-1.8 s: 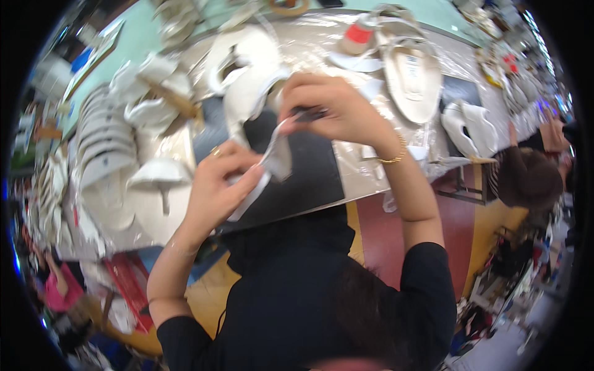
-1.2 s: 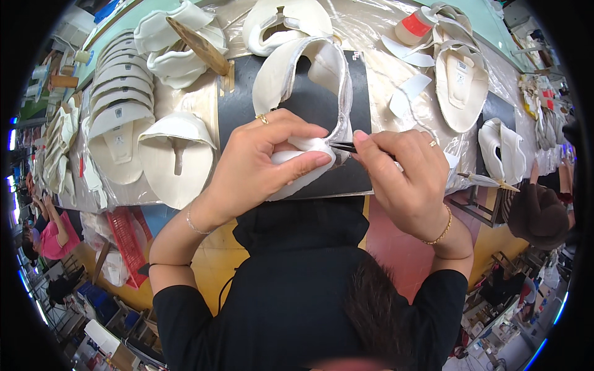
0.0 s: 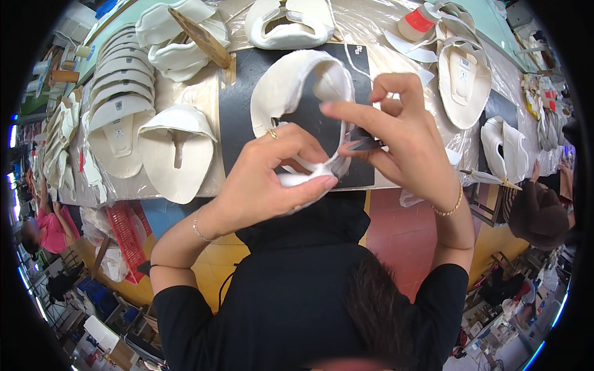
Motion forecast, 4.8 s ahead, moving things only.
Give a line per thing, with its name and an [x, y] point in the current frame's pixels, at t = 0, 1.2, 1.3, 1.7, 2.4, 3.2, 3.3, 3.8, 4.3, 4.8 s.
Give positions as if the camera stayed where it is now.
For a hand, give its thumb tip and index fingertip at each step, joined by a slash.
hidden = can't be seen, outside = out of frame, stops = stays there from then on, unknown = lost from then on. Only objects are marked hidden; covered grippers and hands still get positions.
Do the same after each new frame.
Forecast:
white shoe upper: [304, 125] [303, 109] [304, 109] [304, 110] [305, 109] [282, 142] [283, 143] [285, 129] [290, 117] [305, 116]
dark thread snips: [364, 145] [344, 148] [341, 147] [335, 147] [364, 137] [312, 122] [315, 126] [319, 92] [335, 152] [334, 150]
left hand: [332, 183]/[320, 163] [313, 162]/[313, 142] [319, 161]/[313, 140] [324, 161]/[316, 141] [320, 164]/[315, 144] [291, 187]/[286, 177] [293, 191]/[292, 181] [288, 190]/[284, 160] [294, 166]/[293, 134] [304, 169]/[307, 136]
right hand: [348, 143]/[337, 116] [358, 160]/[351, 136] [362, 158]/[353, 137] [360, 157]/[356, 147] [362, 146]/[362, 123] [283, 134]/[301, 107] [289, 135]/[308, 110] [283, 118]/[299, 87] [342, 158]/[337, 128] [351, 166]/[333, 130]

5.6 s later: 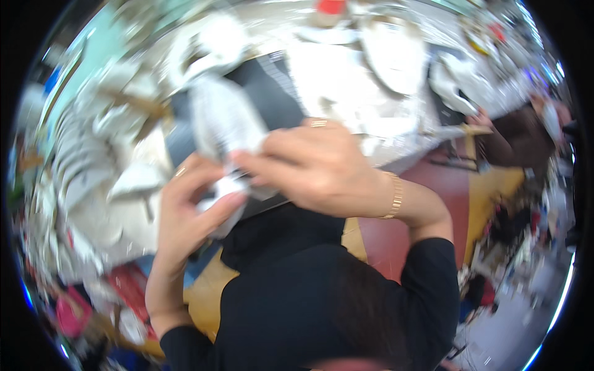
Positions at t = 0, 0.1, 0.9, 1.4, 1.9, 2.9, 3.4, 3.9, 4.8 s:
white shoe upper: [227, 139] [215, 149] [184, 171] [182, 176] [188, 170] [189, 171] [225, 151] [235, 147] [245, 128]
dark thread snips: [241, 173] [244, 183] [255, 172] [241, 192] [250, 194] [252, 192] [292, 162] [307, 141] [285, 159]
left hand: [241, 199]/[235, 175] [224, 205]/[214, 186] [211, 218]/[199, 189] [202, 238]/[186, 235] [197, 231]/[188, 229] [206, 235]/[194, 227] [220, 215]/[215, 210] [248, 218]/[235, 192] [273, 186]/[260, 153]
right hand: [269, 179]/[246, 155] [258, 193]/[251, 157] [225, 210]/[221, 182] [221, 221]/[231, 196] [227, 219]/[243, 192] [232, 220]/[241, 192] [254, 188]/[260, 164] [271, 166]/[283, 149] [304, 156]/[303, 152]

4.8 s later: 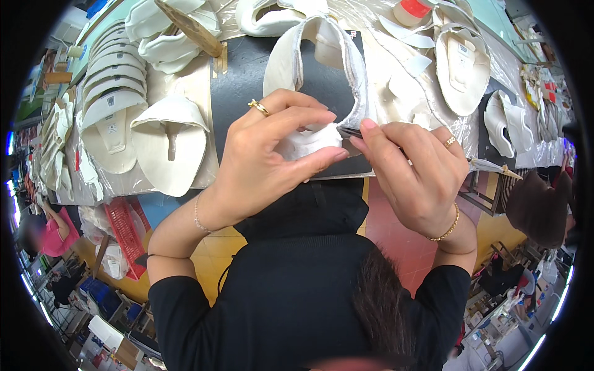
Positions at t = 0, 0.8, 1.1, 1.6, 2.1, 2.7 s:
white shoe upper: [320, 88] [319, 94] [321, 100] [319, 102] [316, 96] [323, 91]
dark thread snips: [355, 134] [379, 138] [353, 156] [353, 161] [377, 120] [350, 130]
left hand: [329, 157]/[330, 119] [330, 166]/[326, 134] [321, 174]/[318, 154] [310, 163]/[323, 146] [321, 148]/[325, 122] [332, 145]/[334, 119]
right hand: [373, 137]/[376, 132] [363, 149]/[360, 105] [353, 162]/[347, 144] [357, 166]/[347, 151] [364, 137]/[366, 114] [371, 140]/[367, 128]

